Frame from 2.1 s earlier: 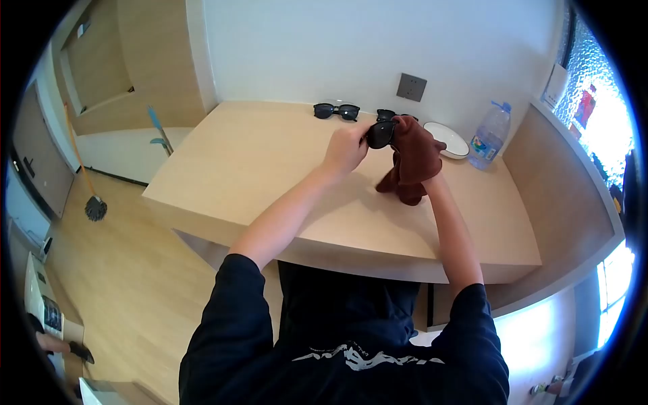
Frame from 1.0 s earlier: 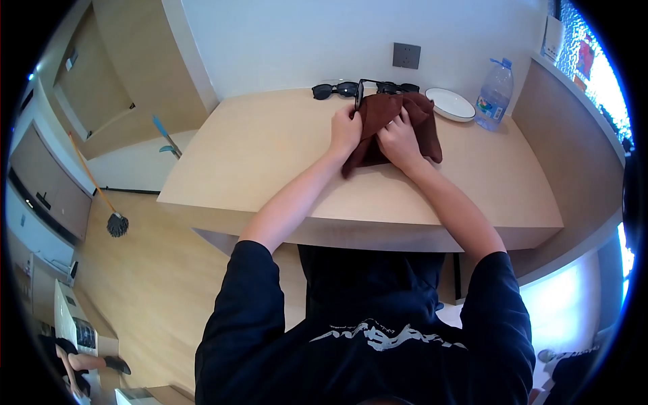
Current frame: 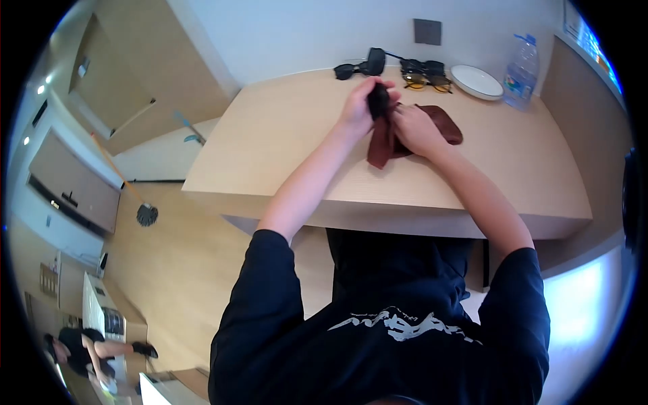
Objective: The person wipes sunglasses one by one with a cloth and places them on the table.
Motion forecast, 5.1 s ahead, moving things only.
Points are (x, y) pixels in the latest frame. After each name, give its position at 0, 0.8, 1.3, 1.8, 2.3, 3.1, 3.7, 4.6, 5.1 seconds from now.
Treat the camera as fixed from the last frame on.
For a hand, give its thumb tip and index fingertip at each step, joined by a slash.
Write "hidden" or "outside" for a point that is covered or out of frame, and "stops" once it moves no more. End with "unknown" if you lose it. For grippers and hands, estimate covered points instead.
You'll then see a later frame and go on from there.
black sunglasses: (377, 79) (382, 80) (386, 79) (369, 79) (380, 81) (414, 105) (407, 105) (408, 103) (364, 86)
brown cloth: (407, 132) (420, 130) (439, 118) (418, 128) (429, 123) (443, 121) (438, 114) (436, 120) (463, 126)
left hand: (368, 77)/(380, 81) (374, 77)/(386, 83) (376, 76)/(386, 86) (363, 76)/(371, 84) (373, 77)/(382, 86) (409, 107)/(408, 116) (408, 112)/(406, 102) (406, 117)/(401, 101) (368, 94)/(360, 80)
right hand: (392, 123)/(390, 118) (407, 119)/(410, 117) (424, 108)/(430, 109) (401, 123)/(403, 121) (405, 117)/(408, 116) (433, 90)/(426, 97) (432, 94)/(427, 84) (428, 94)/(421, 94) (475, 97)/(470, 98)

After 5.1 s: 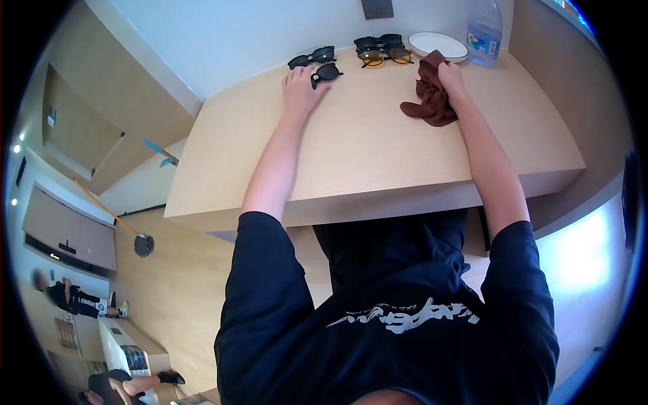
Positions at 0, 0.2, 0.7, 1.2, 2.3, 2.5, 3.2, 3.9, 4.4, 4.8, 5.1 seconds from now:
yellow-lens sunglasses: (386, 57) (386, 57) (386, 57) (386, 57) (372, 83) (367, 89) (376, 76) (363, 82) (360, 95) (385, 84) (383, 91)
brown cloth: (431, 94) (431, 94) (429, 95) (434, 81) (400, 93) (395, 93) (397, 93) (391, 96) (389, 101) (401, 99) (400, 101)
left hand: (325, 81)/(315, 69) (316, 86)/(309, 74) (314, 75)/(310, 62) (386, 71)/(372, 47) (379, 99)/(365, 61) (374, 105)/(365, 66) (366, 91)/(357, 77) (337, 79)/(346, 68) (344, 86)/(349, 78) (354, 85)/(352, 74) (361, 92)/(348, 79)
right hand: (438, 61)/(434, 64) (437, 63)/(431, 65) (434, 65)/(430, 68) (456, 43)/(434, 45) (387, 82)/(384, 70) (386, 85)/(388, 77) (385, 83)/(389, 71) (376, 83)/(382, 70) (377, 88)/(381, 75) (390, 78)/(393, 62) (385, 84)/(387, 68)

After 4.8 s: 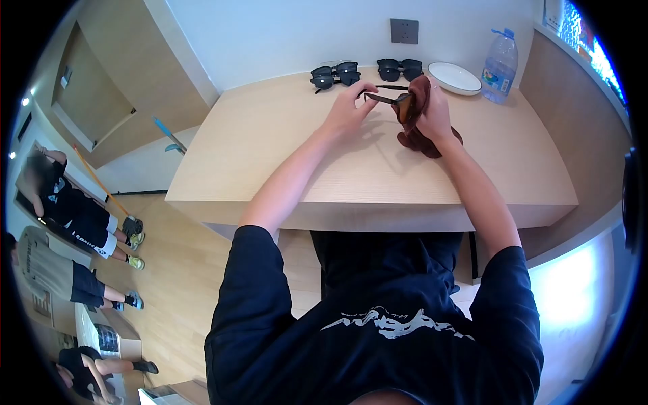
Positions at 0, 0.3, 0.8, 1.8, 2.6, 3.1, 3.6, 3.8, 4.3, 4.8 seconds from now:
yellow-lens sunglasses: (403, 105) (401, 112) (398, 107) (385, 110) (395, 87) (391, 84) (403, 91) (399, 85) (374, 64) (371, 67)
brown cloth: (417, 120) (416, 123) (416, 124) (410, 121) (422, 107) (428, 122) (423, 135) (423, 130) (403, 140) (391, 159)
left hand: (375, 101)/(374, 91) (381, 109)/(371, 95) (348, 90)/(352, 81) (389, 123)/(385, 98) (398, 113)/(382, 93) (396, 106)/(378, 87) (409, 121)/(397, 95) (405, 114)/(390, 92) (390, 92)/(368, 73) (385, 94)/(366, 78)
right hand: (410, 100)/(415, 86) (405, 105)/(409, 90) (414, 100)/(418, 88) (403, 108)/(405, 88) (434, 88)/(437, 62) (470, 92)/(447, 80) (458, 108)/(440, 96) (463, 113)/(444, 95) (439, 122)/(413, 111) (398, 139)/(393, 134)

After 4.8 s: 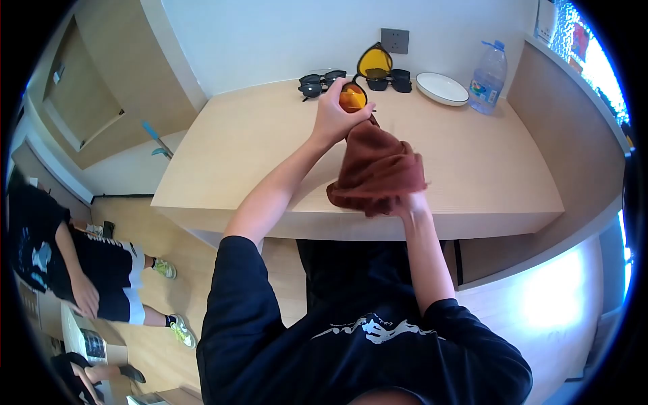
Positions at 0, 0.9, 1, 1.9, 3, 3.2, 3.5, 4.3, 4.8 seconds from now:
yellow-lens sunglasses: (360, 78) (427, 135) (424, 137) (394, 180) (399, 174) (384, 157) (376, 176) (380, 150) (393, 163)
brown cloth: (378, 170) (425, 173) (422, 175) (416, 189) (428, 181) (404, 193) (407, 182) (399, 192) (412, 190)
left hand: (373, 105)/(355, 89) (406, 153)/(412, 160) (403, 154)/(410, 164) (388, 194)/(387, 201) (396, 184)/(396, 196) (372, 180)/(374, 191) (378, 188)/(378, 198) (367, 174)/(373, 190) (379, 191)/(380, 202)
right hand: (385, 151)/(380, 145) (413, 154)/(413, 147) (399, 162)/(402, 154) (394, 168)/(405, 174) (404, 159)/(409, 158) (378, 178)/(375, 174) (382, 157)/(379, 164) (374, 166)/(371, 167) (389, 169)/(383, 172)

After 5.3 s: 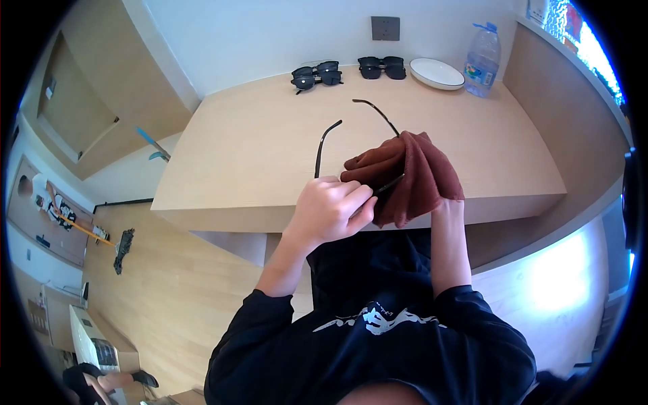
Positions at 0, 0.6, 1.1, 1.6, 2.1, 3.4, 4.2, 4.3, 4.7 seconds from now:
yellow-lens sunglasses: (381, 188) (395, 226) (402, 232) (387, 191) (390, 194) (398, 148) (420, 138) (415, 134) (417, 133)
brown cloth: (408, 175) (426, 156) (456, 143) (414, 154) (433, 151) (424, 180) stops
left hand: (367, 197)/(359, 201) (381, 234)/(376, 232) (385, 237)/(385, 232) (375, 196)/(371, 194) (374, 198)/(370, 197) (388, 160)/(387, 167) (403, 171)/(409, 176) (397, 165)/(404, 172) (393, 167)/(398, 180)
right hand: (406, 144)/(399, 136) (417, 131)/(419, 120) (459, 113)/(460, 106) (413, 138)/(409, 124) (418, 127)/(416, 111) (397, 163)/(392, 161) (411, 145)/(403, 159) (405, 146)/(401, 156) (413, 148)/(408, 160)

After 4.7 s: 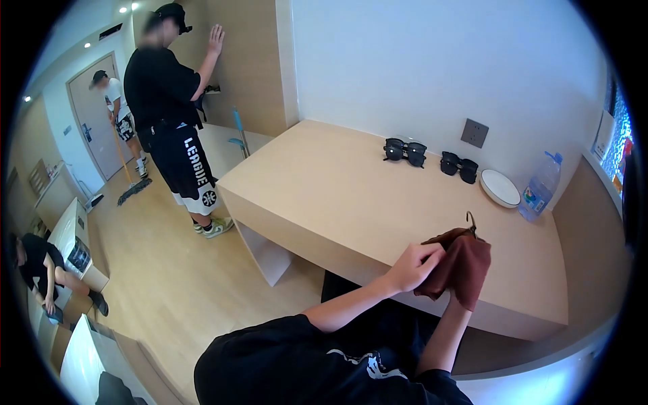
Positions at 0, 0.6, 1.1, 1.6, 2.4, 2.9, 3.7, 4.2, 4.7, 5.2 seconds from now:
yellow-lens sunglasses: (466, 232) (428, 220) (428, 236) (427, 236) (409, 224) (401, 223) (372, 218) (404, 237) (432, 248) (422, 212)
brown cloth: (459, 266) (448, 268) (431, 276) (435, 277) (420, 279) (418, 286) (443, 270) (439, 267) (451, 271) (499, 275)
left hand: (438, 251)/(437, 262) (423, 217)/(441, 223) (423, 237)/(439, 243) (421, 235)/(437, 246) (397, 222)/(414, 237) (388, 218)/(396, 233) (354, 214)/(367, 228) (395, 233)/(407, 242) (429, 250)/(427, 249) (419, 209)/(419, 212)
right hand: (459, 242)/(452, 249) (431, 253)/(437, 244) (411, 260)/(419, 244) (421, 256)/(420, 251) (406, 253)/(405, 255) (382, 279)/(389, 278) (430, 254)/(434, 251) (422, 253)/(423, 247) (436, 253)/(442, 236) (524, 263)/(504, 255)

